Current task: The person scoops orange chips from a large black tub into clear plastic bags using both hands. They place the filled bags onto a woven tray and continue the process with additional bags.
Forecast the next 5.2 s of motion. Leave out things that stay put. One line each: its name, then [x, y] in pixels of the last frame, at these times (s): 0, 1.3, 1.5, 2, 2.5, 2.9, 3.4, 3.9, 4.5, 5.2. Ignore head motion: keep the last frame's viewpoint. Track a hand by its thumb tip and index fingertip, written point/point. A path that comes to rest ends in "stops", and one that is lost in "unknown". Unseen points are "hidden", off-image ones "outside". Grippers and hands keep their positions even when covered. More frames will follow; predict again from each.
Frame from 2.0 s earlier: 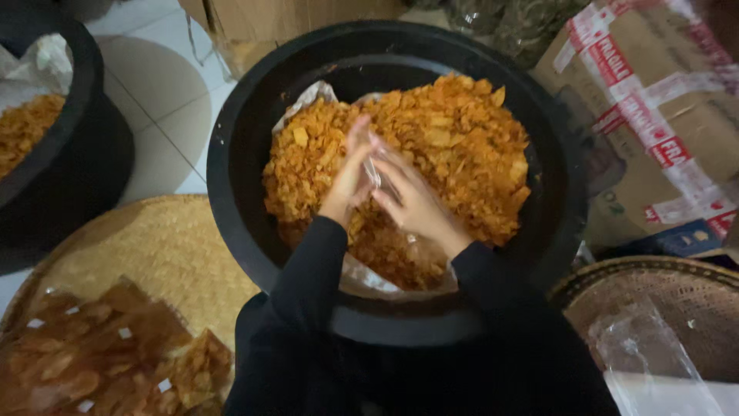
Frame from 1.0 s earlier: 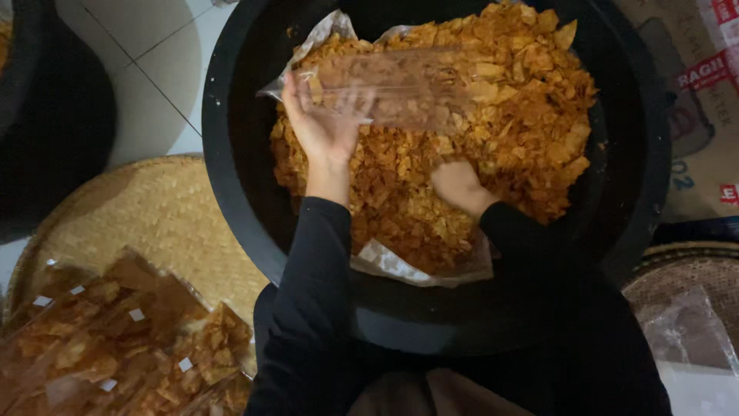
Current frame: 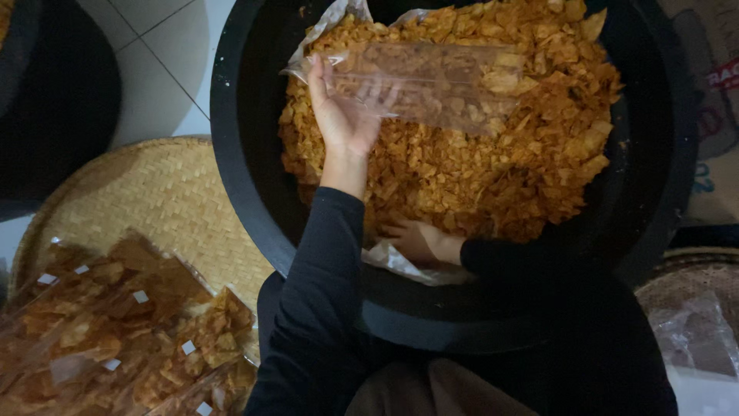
clear plastic bag: [410, 84] [410, 84] [406, 80] [413, 88] [412, 62] [408, 56] [414, 59] [409, 54] [439, 99] [449, 128]
left hand: [319, 67]/[329, 58] [322, 67]/[332, 65] [320, 66]/[333, 65] [328, 75]/[346, 73] [323, 83]/[355, 76] [312, 79]/[346, 64] [317, 77]/[348, 66] [313, 76]/[349, 57] [348, 77]/[374, 72] [407, 85]/[438, 90]
right hand: [407, 258]/[379, 247] [456, 200]/[448, 182] [471, 176]/[465, 148] [549, 106]/[565, 68] [532, 68]/[540, 58] [408, 224]/[401, 217] [401, 211]/[380, 200] [447, 157]/[443, 142] [558, 93]/[563, 65] [452, 155]/[436, 138]

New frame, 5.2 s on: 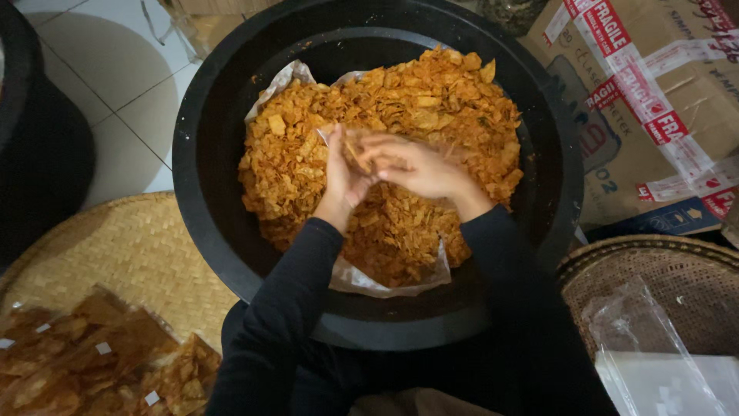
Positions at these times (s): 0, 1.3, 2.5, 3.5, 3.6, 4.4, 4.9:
clear plastic bag: [375, 156] [353, 109] [362, 112] [367, 127] [363, 127] [357, 132] [344, 142]
left hand: [336, 126]/[366, 129] [268, 129]/[301, 112] [273, 125]/[310, 108] [287, 133]/[322, 126] [290, 134]/[322, 131] [267, 125]/[322, 99] [308, 126]/[311, 111]
right hand: [378, 176]/[364, 164] [390, 188]/[400, 163] [391, 255]/[388, 235] [433, 129]/[427, 71] [426, 120]/[421, 65] [370, 169]/[355, 136] [362, 179]/[351, 159]

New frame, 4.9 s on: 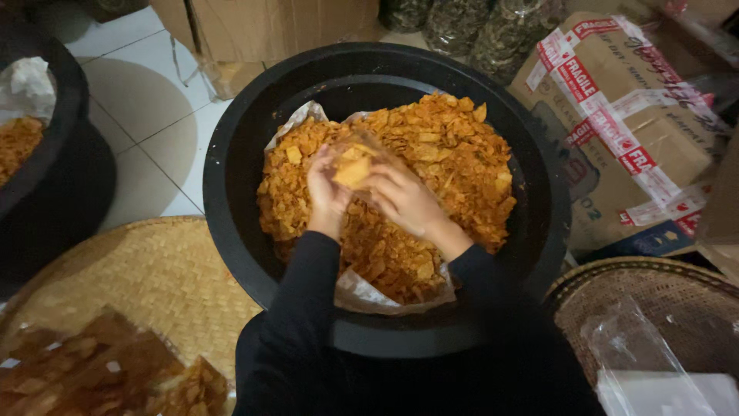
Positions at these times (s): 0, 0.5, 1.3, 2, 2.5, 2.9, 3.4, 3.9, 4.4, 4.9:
clear plastic bag: [360, 168] [363, 163] [354, 152] [362, 153] [371, 147] [390, 156] [383, 163] [368, 162] [368, 152] [368, 152]
left hand: [327, 155]/[330, 142] [297, 171]/[320, 153] [290, 176]/[308, 156] [293, 178]/[311, 157] [295, 177]/[314, 156] [313, 182]/[332, 171] [315, 177]/[338, 161] [322, 156]/[348, 142] [303, 166]/[326, 145] [305, 163]/[330, 144]
right hand: [377, 199]/[368, 182] [431, 170]/[413, 162] [417, 252]/[415, 246] [387, 260]/[380, 252] [456, 139]/[465, 121] [440, 144]/[441, 123] [430, 153]/[427, 150] [397, 186]/[391, 179] [439, 155]/[434, 150] [396, 211]/[407, 201]

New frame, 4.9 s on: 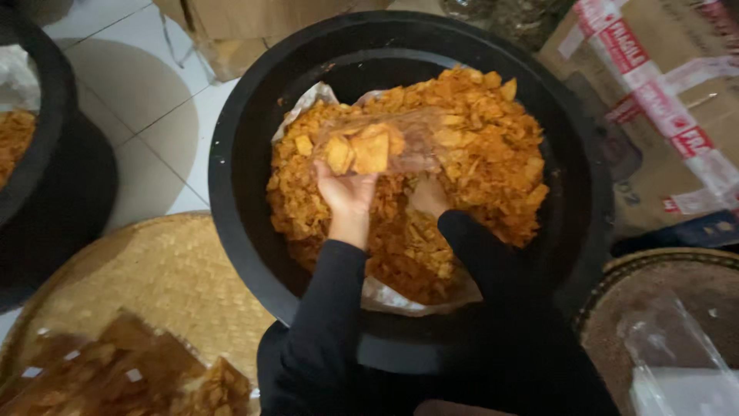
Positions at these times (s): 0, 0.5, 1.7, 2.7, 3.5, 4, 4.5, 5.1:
clear plastic bag: [381, 142] [385, 142] [388, 145] [378, 144] [415, 156] [402, 150] [379, 156] [361, 138]
left hand: [313, 157]/[339, 134] [318, 161]/[342, 142] [322, 158]/[346, 136] [314, 163]/[338, 140] [346, 171]/[373, 162] [335, 165]/[362, 146] [332, 156]/[362, 134] [307, 159]/[330, 139]
right hand: [411, 199]/[421, 188] [412, 212]/[419, 217] [440, 280]/[426, 263] [425, 220]/[424, 214] [493, 111]/[488, 91] [467, 156]/[452, 143] [426, 182]/[421, 160] [412, 201]/[423, 180]

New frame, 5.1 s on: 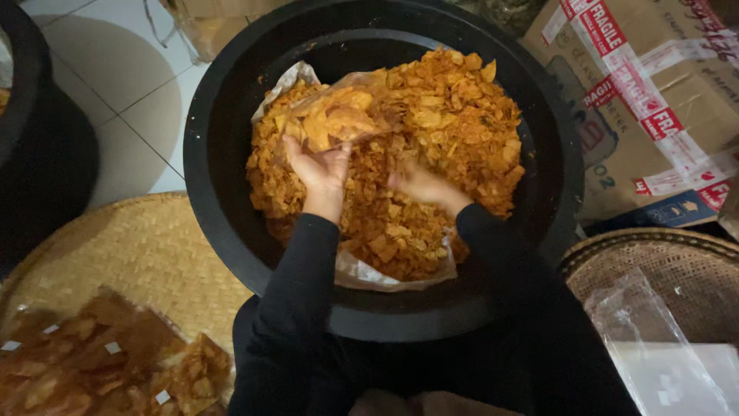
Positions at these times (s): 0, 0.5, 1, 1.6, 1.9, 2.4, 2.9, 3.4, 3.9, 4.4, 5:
clear plastic bag: [341, 116] [341, 115] [345, 117] [347, 120] [347, 117] [370, 135] [370, 138] [341, 115] [353, 120] [354, 118] [390, 134]
left hand: [286, 135]/[310, 117] [287, 135]/[312, 114] [291, 135]/[318, 119] [294, 135]/[320, 122] [292, 136]/[318, 125] [327, 137]/[351, 129] [332, 139]/[360, 130] [295, 135]/[322, 119] [307, 135]/[333, 123] [305, 135]/[332, 123] [343, 144]/[367, 134]
right hand: [391, 179]/[404, 160] [389, 247]/[382, 208] [387, 239]/[380, 211] [384, 236]/[382, 218] [394, 210]/[387, 199] [425, 137]/[427, 125] [412, 144]/[410, 139] [403, 194]/[406, 170] [391, 226]/[397, 193] [393, 212]/[386, 187] [425, 150]/[435, 95]

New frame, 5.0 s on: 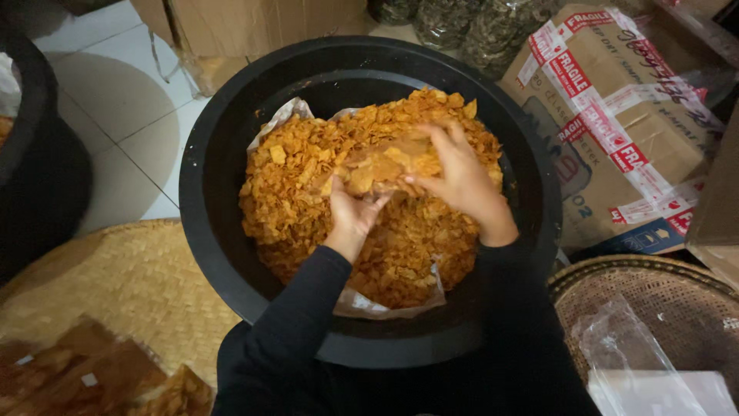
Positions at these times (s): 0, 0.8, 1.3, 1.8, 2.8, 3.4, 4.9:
clear plastic bag: [379, 165] [367, 158] [349, 157] [323, 150] [327, 148] [340, 154] [211, 194]
left hand: [334, 174]/[358, 165] [316, 171]/[344, 155] [316, 158]/[344, 141] [290, 155]/[317, 139] [283, 156]/[307, 141] [294, 163]/[324, 146] [189, 216]/[229, 179]
right hand: [411, 179]/[419, 130] [411, 164]/[411, 140] [390, 172]/[380, 163] [402, 166]/[399, 161] [394, 158]/[400, 154] [396, 162]/[396, 156] [392, 179]/[400, 153]

